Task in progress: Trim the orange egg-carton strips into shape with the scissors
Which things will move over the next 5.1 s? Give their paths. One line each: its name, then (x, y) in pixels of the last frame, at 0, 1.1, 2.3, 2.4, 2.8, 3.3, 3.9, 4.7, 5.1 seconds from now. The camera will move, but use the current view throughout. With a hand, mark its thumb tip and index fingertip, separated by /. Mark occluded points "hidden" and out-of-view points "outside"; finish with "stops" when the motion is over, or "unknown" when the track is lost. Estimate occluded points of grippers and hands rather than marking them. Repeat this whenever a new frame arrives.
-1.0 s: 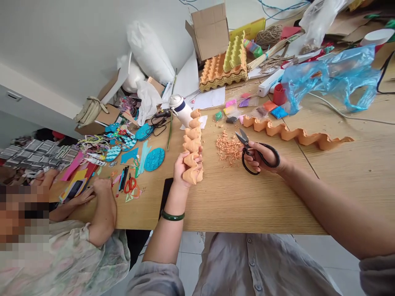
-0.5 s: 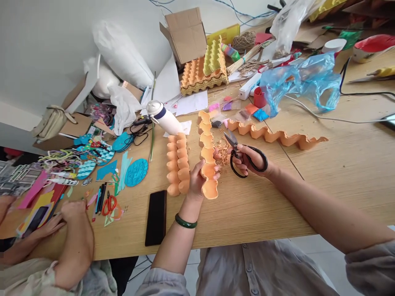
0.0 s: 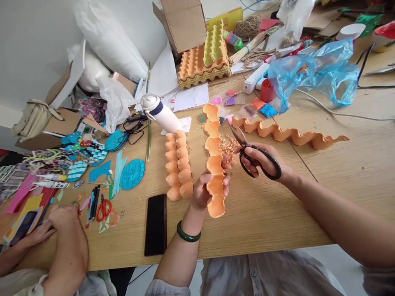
black-handled scissors: (250, 153) (242, 169) (240, 170) (240, 170) (241, 166) (266, 136) (292, 125) (260, 149) (247, 158)
orange egg-carton strip: (214, 160) (203, 149) (205, 150) (205, 149) (205, 149) (228, 156) (241, 168) (204, 160) (182, 164)
left hand: (212, 172)/(220, 158) (216, 164)/(207, 152) (215, 167)/(195, 151) (215, 167)/(195, 151) (215, 167)/(196, 152) (230, 177)/(217, 152) (216, 173)/(224, 157) (218, 167)/(217, 156) (198, 164)/(193, 150)
right hand: (243, 148)/(241, 157) (229, 172)/(236, 176) (227, 176)/(233, 178) (227, 176)/(233, 178) (227, 169)/(233, 170) (259, 126)/(251, 130) (274, 115)/(267, 121) (253, 141)/(250, 140) (235, 163)/(231, 154)

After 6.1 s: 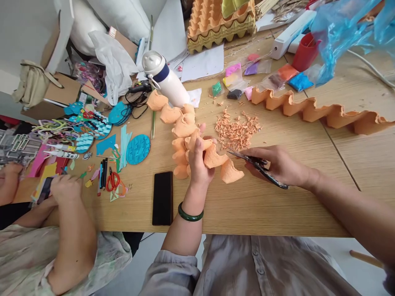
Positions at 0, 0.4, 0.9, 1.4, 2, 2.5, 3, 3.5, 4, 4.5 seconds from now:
black-handled scissors: (257, 165) (251, 169) (250, 172) (251, 172) (251, 169) (250, 159) (247, 163) (248, 162) (251, 155) (250, 161)
orange egg-carton strip: (193, 138) (199, 135) (203, 137) (202, 135) (202, 136) (198, 136) (203, 141) (206, 143) (202, 142) (179, 139)
right hand: (246, 165)/(234, 160) (249, 164)/(234, 160) (245, 169)/(231, 163) (246, 168)/(233, 165) (240, 178)/(239, 164) (246, 159)/(242, 153) (244, 161)/(238, 152) (243, 161)/(236, 151) (243, 158)/(241, 151) (249, 159)/(241, 153)

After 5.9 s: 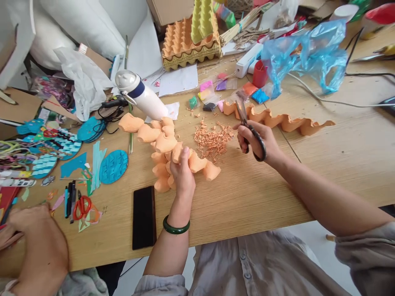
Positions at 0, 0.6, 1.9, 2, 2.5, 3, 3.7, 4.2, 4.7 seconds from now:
black-handled scissors: (249, 130) (250, 131) (241, 141) (241, 142) (238, 146) (236, 151) (227, 161) stops
orange egg-carton strip: (171, 147) (176, 148) (210, 153) (211, 154) (207, 152) (196, 150) (196, 153) stops
left hand: (184, 147)/(183, 143) (188, 147)/(185, 142) (223, 161)/(222, 157) (223, 161)/(221, 157) (216, 155)/(214, 150) (196, 148)/(202, 145) (190, 148)/(204, 142) stops
right hand: (233, 129)/(233, 133) (240, 128)/(240, 130) (232, 141)/(227, 137) (231, 143)/(225, 142) (232, 142)/(224, 145) (227, 149)/(220, 151) (225, 161)/(215, 152) (226, 160)/(217, 155) (219, 163)/(217, 153)

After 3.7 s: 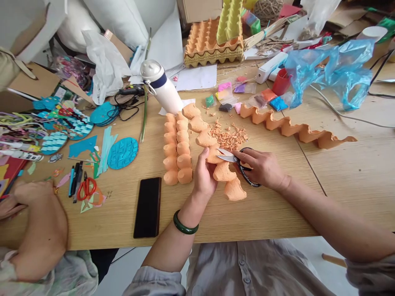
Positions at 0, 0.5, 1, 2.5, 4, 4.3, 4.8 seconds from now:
black-handled scissors: (240, 163) (239, 164) (240, 163) (251, 160) (245, 157) (243, 159) (243, 160)
orange egg-carton strip: (211, 150) (212, 152) (212, 150) (213, 146) (215, 149) (219, 153) (223, 155)
left hand: (207, 144)/(220, 141) (208, 144)/(219, 143) (206, 144)/(218, 141) (215, 146)/(218, 145) (212, 146)/(220, 149) (213, 148)/(227, 155) (219, 149)/(234, 158)
right hand: (237, 163)/(228, 152) (238, 162)/(229, 155) (233, 163)/(231, 153) (237, 158)/(238, 165) (241, 158)/(238, 150) stops

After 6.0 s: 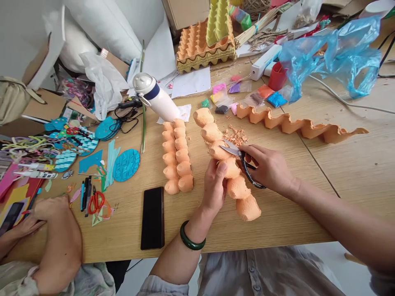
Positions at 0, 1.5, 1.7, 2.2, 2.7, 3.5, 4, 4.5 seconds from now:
black-handled scissors: (244, 160) (244, 162) (243, 163) (249, 158) (252, 156) (254, 151) (269, 134) (267, 136)
orange egg-carton strip: (224, 161) (226, 162) (226, 161) (216, 157) (213, 154) (206, 151) (184, 155) (156, 160)
left hand: (224, 160)/(230, 152) (227, 160)/(228, 150) (228, 160)/(229, 149) (214, 155)/(218, 154) (224, 158)/(215, 144) (217, 158)/(211, 145) (178, 158)/(180, 143) (165, 145)/(167, 150)
right hand: (239, 160)/(237, 150) (243, 161)/(235, 152) (244, 162)/(235, 153) (233, 159)/(237, 156) (235, 155)/(242, 160) (242, 146)/(242, 149) (263, 126)/(255, 130) (261, 128)/(259, 132)

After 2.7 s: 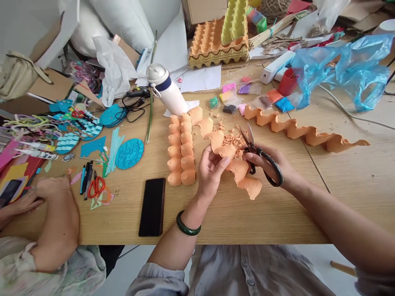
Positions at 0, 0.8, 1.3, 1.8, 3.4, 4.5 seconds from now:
black-handled scissors: (258, 156) (260, 151) (276, 137) (274, 138) (274, 138) (277, 137)
orange egg-carton strip: (222, 150) (216, 146) (202, 156) (168, 154) (177, 150) (186, 149)
orange egg-carton strip: (187, 150) (187, 150) (187, 150) (187, 150) (187, 150) (214, 145)
left hand: (231, 156)/(222, 141) (224, 155)/(218, 141) (185, 151)/(188, 137) (173, 137)/(174, 142) (172, 138)/(166, 131) (213, 139)/(212, 129)
right hand: (242, 153)/(247, 159) (249, 145)/(248, 148) (271, 128)/(262, 131) (269, 130)/(266, 134) (268, 130)/(263, 133) (272, 129)/(263, 131)

